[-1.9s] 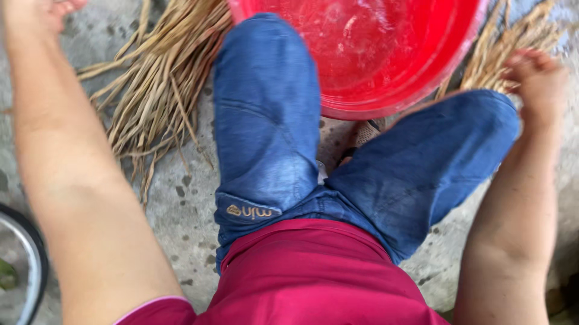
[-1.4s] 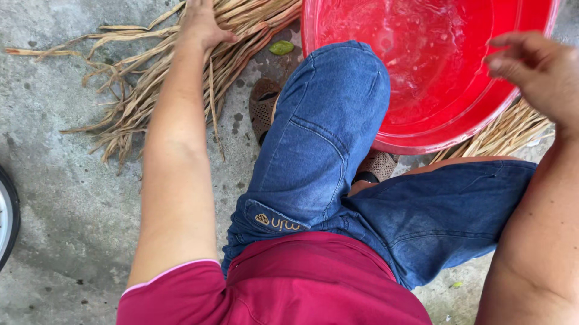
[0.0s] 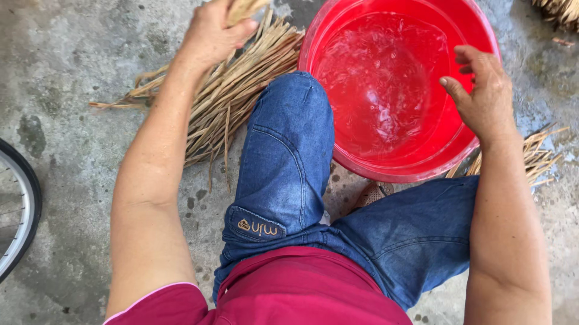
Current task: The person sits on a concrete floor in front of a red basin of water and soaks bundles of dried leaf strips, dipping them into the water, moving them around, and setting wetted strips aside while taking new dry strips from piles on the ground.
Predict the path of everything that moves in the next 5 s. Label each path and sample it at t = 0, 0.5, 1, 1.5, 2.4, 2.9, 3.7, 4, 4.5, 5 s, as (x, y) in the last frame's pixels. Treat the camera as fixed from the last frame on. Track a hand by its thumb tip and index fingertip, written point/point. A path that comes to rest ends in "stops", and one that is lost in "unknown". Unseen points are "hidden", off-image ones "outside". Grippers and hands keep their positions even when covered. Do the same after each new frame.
bundle of dried leaf strips: (241, 11) (345, 54) (436, 30) (388, 93) (387, 82) (392, 93) (403, 100) (380, 127) (399, 52) (391, 89)
left hand: (254, 25)/(250, 11) (363, 63)/(373, 53) (284, 24)/(283, 10) unknown
right hand: (443, 82)/(459, 55) (387, 78)/(424, 36) (443, 56)/(450, 55) (406, 104)/(425, 111) (385, 98)/(364, 107) (370, 111)/(374, 114) (380, 105)/(426, 92) (366, 125)/(374, 124) unknown

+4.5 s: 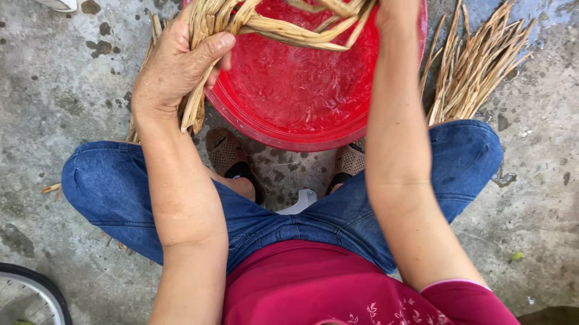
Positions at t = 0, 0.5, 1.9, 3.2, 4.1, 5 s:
bundle of dried leaf strips: (258, 23) (306, 44) (323, 32) (323, 5) (303, 19) (277, 25)
left hand: (233, 42)/(235, 20) (292, 72)/(282, 65) (119, 2)/(129, 18) (223, 52)/(231, 51) (203, 45)/(203, 62) (201, 14)/(205, 26)

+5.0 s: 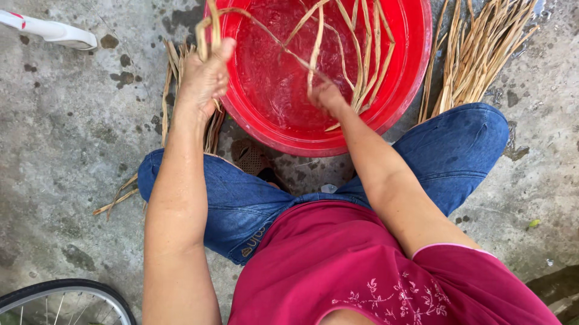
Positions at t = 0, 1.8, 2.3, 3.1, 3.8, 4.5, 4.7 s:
bundle of dried leaf strips: (289, 41) (96, 54) (164, 23) (222, 33) (240, 36) (174, 29) (184, 33)
left hand: (226, 47)/(229, 56) (82, 32)/(89, 22) (181, 23)/(189, 16) (244, 44)/(246, 32) (246, 65)/(248, 75) (197, 30)/(205, 30) (206, 33)/(211, 34)
right hand: (309, 91)/(315, 74) (376, 16)/(378, 6) (326, 77)/(332, 70) (316, 10)/(305, 19) (361, 13)/(351, 13) (319, 108)/(323, 104) (313, 109)/(317, 107)

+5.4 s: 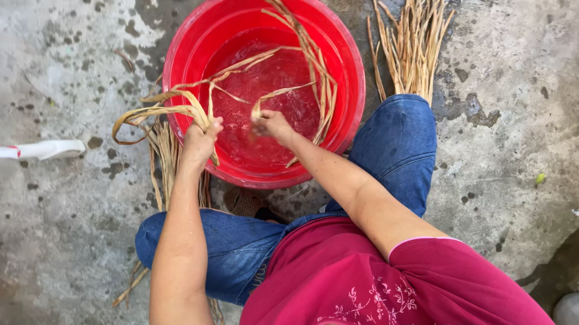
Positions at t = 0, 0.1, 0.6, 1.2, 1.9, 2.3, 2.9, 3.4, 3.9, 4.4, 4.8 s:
bundle of dried leaf strips: (194, 110) (197, 106) (218, 106) (83, 127) (164, 105) (216, 97) (223, 100) (217, 108) (48, 142) (185, 109) (213, 106)
left hand: (215, 121)/(216, 119) (218, 120)/(215, 117) (236, 127)/(237, 133) (83, 122)/(93, 120) (181, 107)/(185, 108) (225, 120)/(225, 113) (231, 120)/(235, 122) (225, 126)/(225, 131) (44, 154)/(64, 149) (201, 114)/(201, 117) (230, 125)/(227, 122)
right hand: (252, 118)/(248, 117) (242, 112)/(240, 112) (248, 98)/(245, 102) (292, 112)/(292, 108) (258, 128)/(261, 125) (233, 121)/(230, 112) (237, 111)/(241, 120) (252, 84)/(249, 94) (321, 57)/(314, 67) (283, 118)/(288, 121) (244, 110)/(239, 112)

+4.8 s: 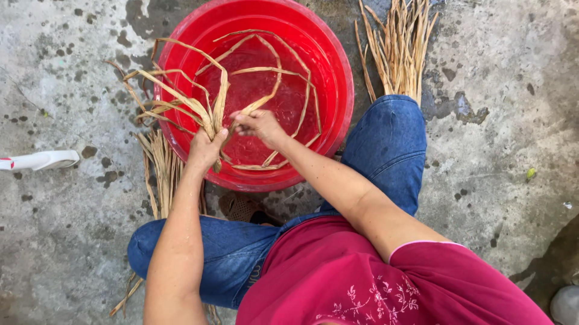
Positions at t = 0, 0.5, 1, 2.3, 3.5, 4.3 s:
bundle of dried leaf strips: (206, 113) (217, 115) (216, 118) (155, 121) (212, 109) (117, 135)
left hand: (224, 131)/(220, 127) (223, 138)/(223, 139) (221, 136)/(223, 139) (165, 119)/(172, 121) (228, 132)/(226, 135) (144, 149)/(142, 152)
right hand: (237, 116)/(232, 118) (266, 84)/(264, 89) (233, 96)/(235, 114) (277, 138)/(288, 136) (241, 122)/(233, 123) (304, 52)/(303, 53)

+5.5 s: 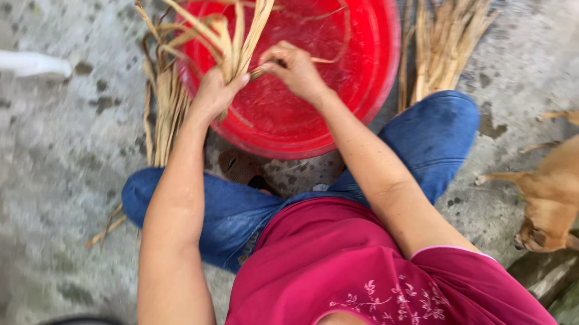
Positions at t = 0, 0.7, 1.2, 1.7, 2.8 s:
bundle of dried leaf strips: (231, 45) (237, 50) (69, 12) (248, 47) (282, 56)
left hand: (245, 76)/(240, 67) (249, 82)/(250, 80) (121, 48)/(113, 35) (260, 77)/(264, 77) (274, 113)/(266, 82)
right hand: (266, 67)/(266, 63) (296, 36)/(290, 54) outside (262, 55)/(257, 60) (279, 65)/(275, 68)

